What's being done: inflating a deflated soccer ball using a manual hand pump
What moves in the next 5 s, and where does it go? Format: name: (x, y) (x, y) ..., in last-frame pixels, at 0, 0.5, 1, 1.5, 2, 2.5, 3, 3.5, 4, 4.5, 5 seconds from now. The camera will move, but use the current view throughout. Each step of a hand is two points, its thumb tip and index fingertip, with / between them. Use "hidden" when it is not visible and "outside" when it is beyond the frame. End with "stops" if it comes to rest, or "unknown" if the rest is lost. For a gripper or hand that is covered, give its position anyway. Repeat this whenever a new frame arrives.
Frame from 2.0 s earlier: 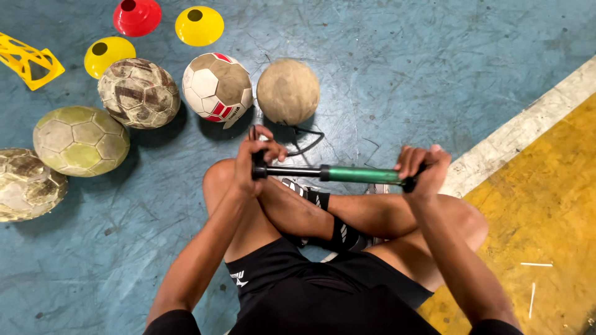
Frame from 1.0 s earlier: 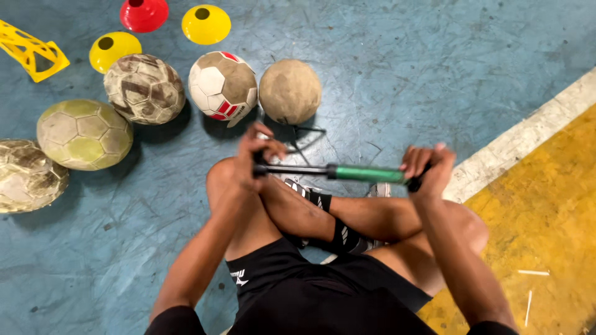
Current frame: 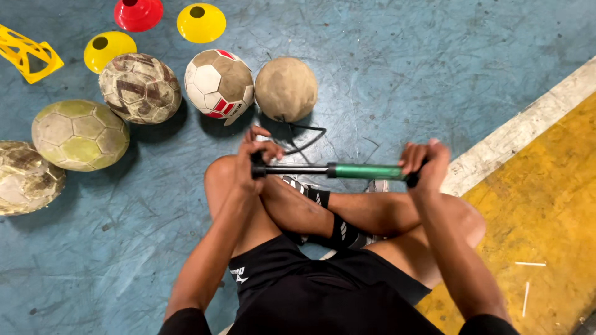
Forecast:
green and black hand pump: (346, 171) (327, 182) (336, 169) stops
plain tan ball: (286, 89) (286, 89) (299, 85) (302, 67) (303, 49) (303, 56) (303, 53) (303, 52) (295, 48) (300, 52) (301, 55)
left hand: (258, 150)/(266, 139) (288, 156)/(297, 144) (318, 117)/(289, 82) (315, 110)/(287, 68) (309, 101)/(279, 63) (316, 102)/(285, 63) (315, 97)/(284, 61) (317, 105)/(286, 69) (316, 108)/(281, 71) (317, 106)/(284, 69) (310, 104)/(274, 74)
right hand: (434, 141)/(418, 171) (381, 154)/(373, 183) (367, 141)/(359, 158) (344, 101)/(355, 82) (301, 90)/(329, 67) (310, 90)/(332, 71) (309, 86)/(332, 68) (301, 75)/(317, 102) (288, 63)/(309, 87) (296, 62)/(310, 93) (295, 66)/(310, 87)

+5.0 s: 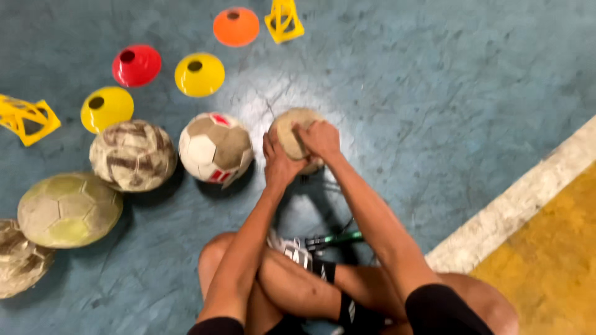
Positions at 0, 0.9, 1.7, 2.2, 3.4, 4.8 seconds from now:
green and black hand pump: (337, 238) (337, 238) (337, 238) (337, 238) (337, 238) (368, 199)
plain tan ball: (298, 139) (303, 144) (303, 142) (307, 148) (296, 171) (298, 165)
left hand: (313, 159)/(273, 127) (292, 129)/(296, 163) (294, 123)/(301, 157) (310, 141)/(286, 125) (319, 202)/(292, 153) (313, 182)/(288, 144)
right hand: (295, 123)/(312, 140) (308, 135)/(310, 114) (308, 129)/(312, 111) (311, 140)/(314, 117) (361, 215)/(366, 195) (382, 213)/(381, 207)

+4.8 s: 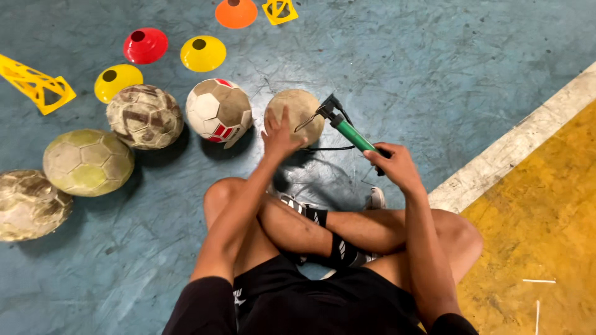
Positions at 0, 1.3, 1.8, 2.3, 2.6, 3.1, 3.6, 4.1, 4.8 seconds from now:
green and black hand pump: (354, 137) (328, 173) (347, 175) (323, 183) (333, 163) (327, 186) (341, 162) (326, 184) (336, 177)
left hand: (308, 141)/(285, 107) (295, 147)/(300, 133) (274, 147)/(282, 134) (288, 159)/(295, 144) (268, 142)/(273, 129) (294, 158)/(301, 145) (262, 134)/(267, 123) (297, 153)/(303, 141) (271, 146)/(275, 134)
right hand: (368, 155)/(368, 152) (375, 154)/(350, 161) (408, 147)/(391, 168) (375, 158)/(346, 176) (397, 127)/(391, 150) (381, 158)/(367, 178) (419, 124)/(408, 153) (385, 154)/(364, 178) (431, 145)/(400, 173)

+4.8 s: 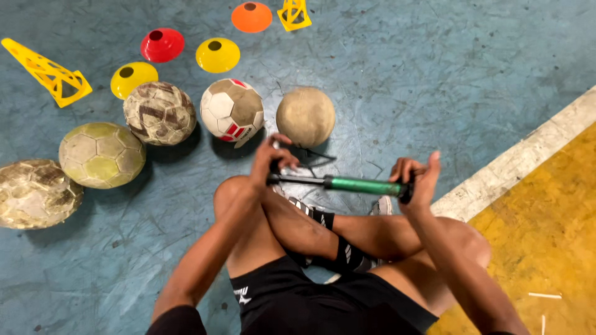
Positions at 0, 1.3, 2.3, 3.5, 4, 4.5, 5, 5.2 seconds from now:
green and black hand pump: (345, 184) (337, 177) (332, 181) (345, 174) (338, 184) (354, 176) (328, 189) (332, 187)
left hand: (281, 151)/(286, 140) (305, 149)/(309, 139) (301, 152)/(306, 143) (289, 143)/(294, 134) (306, 155)/(311, 145) (281, 145)/(287, 132) (296, 165)/(303, 153) (299, 164)/(304, 153)
right hand: (440, 157)/(408, 183) (404, 141)/(379, 169) (387, 148)/(358, 169) (386, 157)/(377, 170) (367, 169)/(359, 176) (401, 161)/(394, 173) (357, 167)/(347, 177) (365, 161)/(355, 175)

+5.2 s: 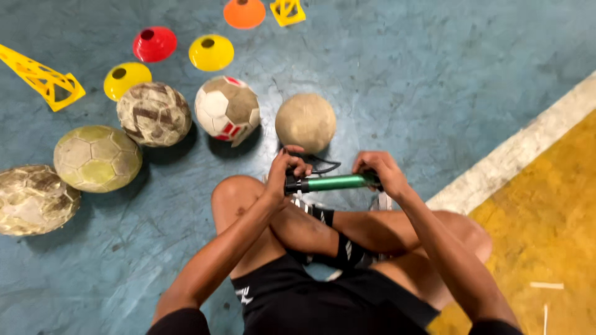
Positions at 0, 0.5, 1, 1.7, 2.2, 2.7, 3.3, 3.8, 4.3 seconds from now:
green and black hand pump: (331, 182) (346, 178) (339, 190) (337, 187) (339, 179) (340, 177) (347, 173) stops
left hand: (296, 161)/(301, 149) (286, 146)/(291, 132) (308, 159)/(313, 150) (295, 157)/(301, 146) (294, 150)/(298, 138) (286, 146)/(290, 134) (288, 140)/(293, 130) (299, 148)/(303, 137) (293, 140)/(299, 129)
right hand: (363, 156)/(353, 170) (398, 162)/(385, 174) (376, 172)/(364, 181) (376, 173)/(364, 178) (383, 169)/(371, 171) (395, 158)/(375, 170) (403, 153)/(386, 162) stops

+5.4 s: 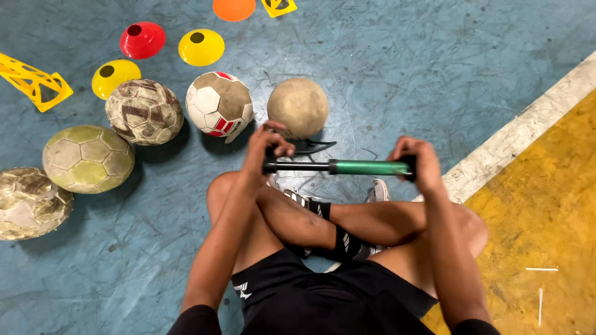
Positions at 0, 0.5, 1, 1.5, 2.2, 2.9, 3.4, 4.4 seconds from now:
green and black hand pump: (346, 167) (335, 170) (343, 171) (330, 176) (348, 170) (327, 190) (340, 177) (340, 178)
left hand: (278, 137)/(283, 126) (293, 138)/(295, 127) (279, 144)/(282, 132) (290, 142)/(294, 134) (264, 137)/(268, 129) (291, 160)/(297, 153) (281, 144)/(286, 135) (273, 143)/(278, 137)
right hand: (407, 146)/(396, 157) (388, 151)/(373, 164) (398, 148)/(387, 160) (382, 155)/(362, 168) (414, 140)/(394, 157) (363, 165)/(353, 180) (401, 155)/(378, 166) (411, 148)/(380, 167)

